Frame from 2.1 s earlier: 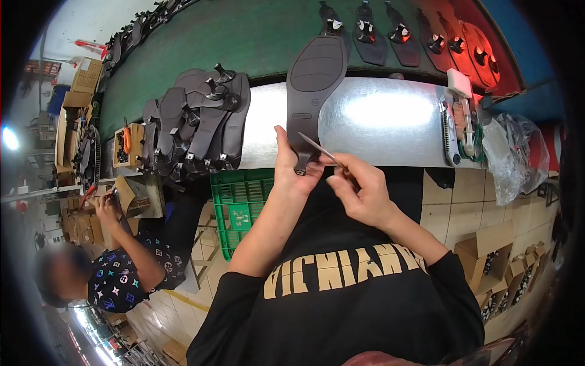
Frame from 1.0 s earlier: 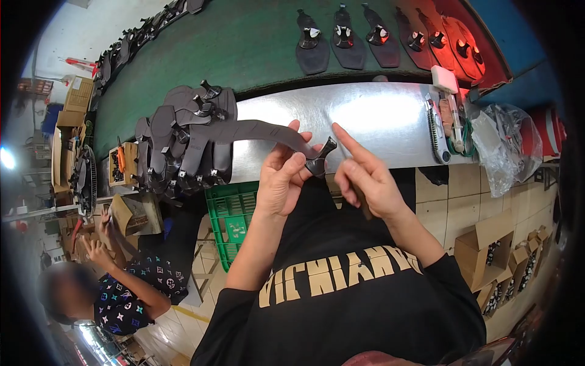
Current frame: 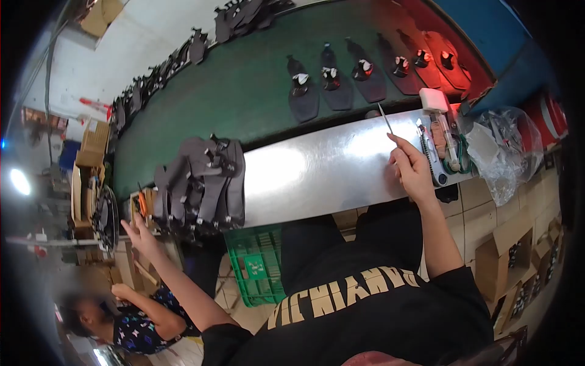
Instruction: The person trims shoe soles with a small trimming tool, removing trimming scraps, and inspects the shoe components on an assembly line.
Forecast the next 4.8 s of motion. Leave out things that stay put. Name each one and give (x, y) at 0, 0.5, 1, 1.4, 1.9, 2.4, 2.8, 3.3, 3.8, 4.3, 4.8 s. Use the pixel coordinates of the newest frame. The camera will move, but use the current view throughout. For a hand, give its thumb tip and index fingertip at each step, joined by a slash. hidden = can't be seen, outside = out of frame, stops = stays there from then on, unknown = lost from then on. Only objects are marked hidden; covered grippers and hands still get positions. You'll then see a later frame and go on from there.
wooden-handled trimming tool: (395, 139) (395, 146) (413, 150) (407, 149) stops
black shoe sole: (303, 92) (303, 92) (303, 92) (303, 92) (372, 178) (347, 213) (348, 216) (346, 219) (358, 222) stops
glossy black shoe heel: (300, 84) (300, 84) (274, 86) (293, 89) (303, 204) (292, 216) (295, 217) (299, 218) (306, 228) (313, 218) (313, 219)
left hand: (135, 215)/(126, 217) (299, 84)/(287, 79) (272, 93)/(268, 89) (297, 97)/(294, 88) (294, 213)/(292, 194) (285, 222)/(282, 201) (290, 224)/(286, 204) (294, 227)/(292, 208) (296, 241)/(300, 221) (302, 223)/(308, 201) (308, 224)/(308, 203)
right hand: (397, 152)/(389, 140) (407, 151)/(401, 132) (405, 150)/(404, 132) (378, 171)/(372, 160) (367, 194)/(375, 179) (332, 234)/(321, 206) (335, 234)/(324, 209) (338, 234)/(324, 211) (333, 238)/(321, 218) (336, 228)/(328, 219) (332, 242)/(330, 231)

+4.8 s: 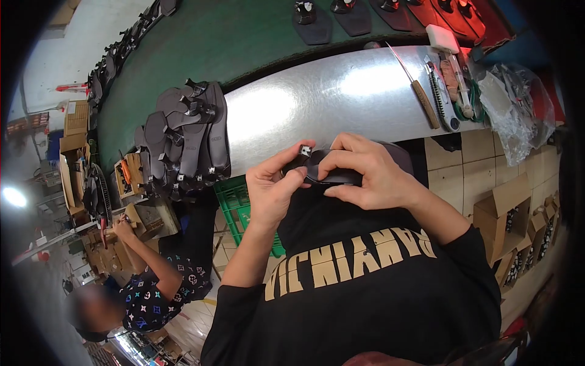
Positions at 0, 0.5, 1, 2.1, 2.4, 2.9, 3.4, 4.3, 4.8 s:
wooden-handled trimming tool: (415, 85) (415, 85) (415, 85) (416, 85) (420, 92) (329, 153) (320, 166) (302, 204) (399, 152)
black shoe sole: (358, 167) (349, 164) (368, 160) (286, 110) (284, 108) (321, 96) (337, 103) (285, 57) (168, 107)
glossy black shoe heel: (308, 163) (303, 164) (310, 176) (282, 164) (277, 157) (298, 153) (283, 157) (262, 205) (152, 168)
left hand: (302, 170)/(301, 143) (290, 159)/(295, 127) (303, 162)/(317, 153) (271, 149)/(283, 138) (268, 134)/(281, 130) (284, 122)/(300, 123) (240, 138)/(283, 144) (215, 173)/(246, 186) (125, 172)/(140, 153)
right hand: (334, 191)/(330, 177) (332, 183)/(329, 170) (337, 170)/(345, 166) (399, 95)/(400, 72) (411, 85)/(412, 73) (333, 158)/(321, 126) (322, 168)/(309, 149) (310, 216)/(305, 216) (391, 158)/(382, 137)

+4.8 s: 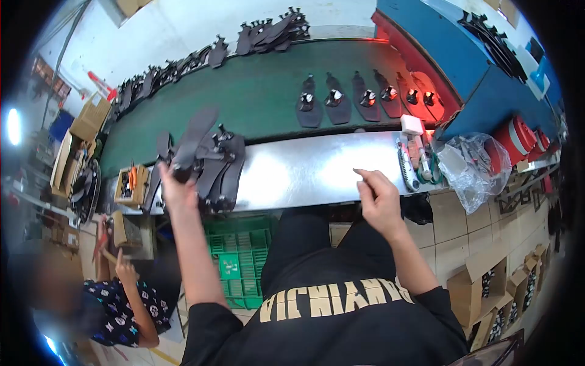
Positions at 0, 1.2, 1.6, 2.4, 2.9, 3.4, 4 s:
wooden-handled trimming tool: (369, 183) (389, 153) stops
black shoe sole: (309, 105) (336, 156) (344, 171) (340, 186) (354, 199) (354, 202) (349, 206)
glossy black shoe heel: (306, 102) (335, 136) (313, 167) (314, 174) (319, 179) (319, 179) (319, 184)
left hand: (158, 162)/(174, 156) (326, 136)/(328, 126) (306, 162)/(307, 150) (310, 172)/(311, 156) (315, 180)/(320, 164) (314, 184)/(320, 166) (311, 184)/(321, 168)
right hand: (364, 185)/(359, 172) (369, 144)/(365, 129) (338, 174)/(350, 159) (336, 183)/(335, 161) (340, 186)/(335, 162) (341, 186)/(340, 164) (338, 190)/(336, 182)

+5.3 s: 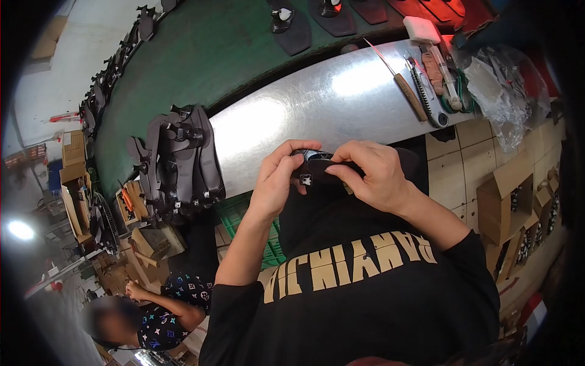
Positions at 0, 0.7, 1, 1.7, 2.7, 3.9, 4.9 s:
wooden-handled trimming tool: (398, 78) (398, 78) (398, 78) (377, 110) (328, 166) (347, 142) (385, 68)
black shoe sole: (361, 169) (355, 176) (335, 174) (300, 99) (322, 120) (141, 113) hidden
glossy black shoe heel: (309, 168) (307, 176) (278, 175) (274, 161) (274, 169) (183, 171) hidden
left hand: (300, 156)/(316, 146) (309, 164)/(316, 162) (282, 165)/(288, 156) (261, 138)/(276, 134) (229, 159)/(278, 153) (136, 170)/(162, 150) (248, 33)/(229, 33)
right hand: (335, 170)/(342, 160) (334, 172)/(335, 166) (334, 143)/(331, 129) (374, 112)/(361, 99) (322, 165)/(303, 155) (337, 138)/(334, 141) (392, 76)/(383, 58)

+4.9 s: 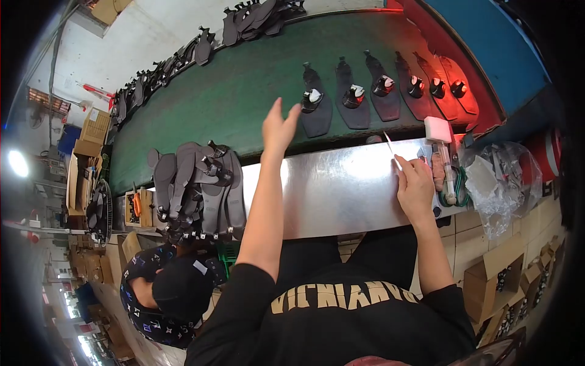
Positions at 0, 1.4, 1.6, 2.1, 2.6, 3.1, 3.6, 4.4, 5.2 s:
wooden-handled trimming tool: (399, 165) (407, 174) stops
black shoe sole: (315, 105) (352, 238) (351, 239) (350, 240) (366, 246) (365, 244) (368, 240) (356, 241) (357, 249)
glossy black shoe heel: (312, 99) (314, 238) (315, 238) (315, 239) (320, 245) (329, 239) (325, 240) (320, 237) (320, 251)
left hand: (297, 107)/(281, 98) (305, 245)/(307, 225) (307, 246)/(309, 226) (310, 247)/(311, 228) (317, 257)/(321, 238) (321, 248)/(332, 227) (322, 248)/(329, 224) (317, 233)/(322, 208) (328, 244)/(331, 240)
right hand: (403, 173)/(399, 157) (348, 263)/(343, 238) (350, 262)/(343, 239) (351, 261)/(343, 239) (353, 262)/(345, 243) (351, 256)/(348, 236) (350, 256)/(346, 252) (343, 260)/(344, 252) (343, 252)/(348, 247)

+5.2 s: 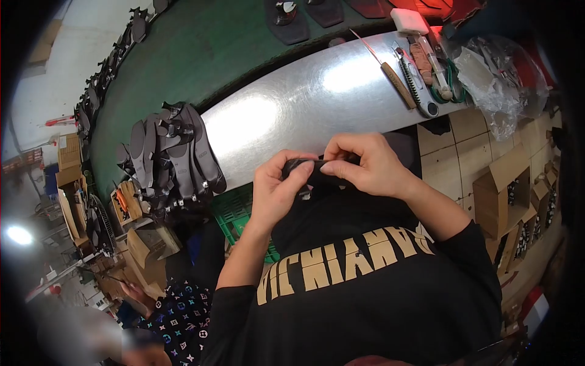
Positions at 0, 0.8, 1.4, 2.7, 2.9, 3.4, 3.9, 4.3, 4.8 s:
wooden-handled trimming tool: (385, 68) (352, 115) (311, 151) (256, 197) (294, 138) (363, 61) (367, 53) (315, 29) (315, 29)
black shoe sole: (352, 169) (274, 106) (302, 103) (155, 126) (106, 164) hidden hidden hidden hidden
glossy black shoe heel: (303, 178) (265, 159) (270, 155) (183, 164) (125, 199) hidden hidden hidden hidden
black shoe sole: (287, 19) (287, 19) (287, 19) (287, 19) (287, 19) (287, 19) (287, 19) (349, 107) (326, 146)
glossy black shoe heel: (284, 12) (284, 12) (284, 12) (284, 12) (284, 12) (284, 12) (245, 8) (277, 126) (265, 154)
left hand: (307, 165)/(311, 160) (249, 138)/(264, 134) (243, 131)/(269, 131) (143, 165)/(166, 149) (97, 214)/(111, 188) (198, 64)/(186, 59) (241, 10)/(230, 3) (257, 139)/(256, 122) (247, 162)/(244, 141)
right hand: (328, 171)/(333, 163) (345, 119)/(331, 99) (314, 157)/(299, 133) (269, 199)/(266, 200) (299, 142)/(300, 148) (375, 68)/(365, 47) (363, 69)/(357, 50) (321, 93)/(313, 67) (299, 174)/(281, 133)

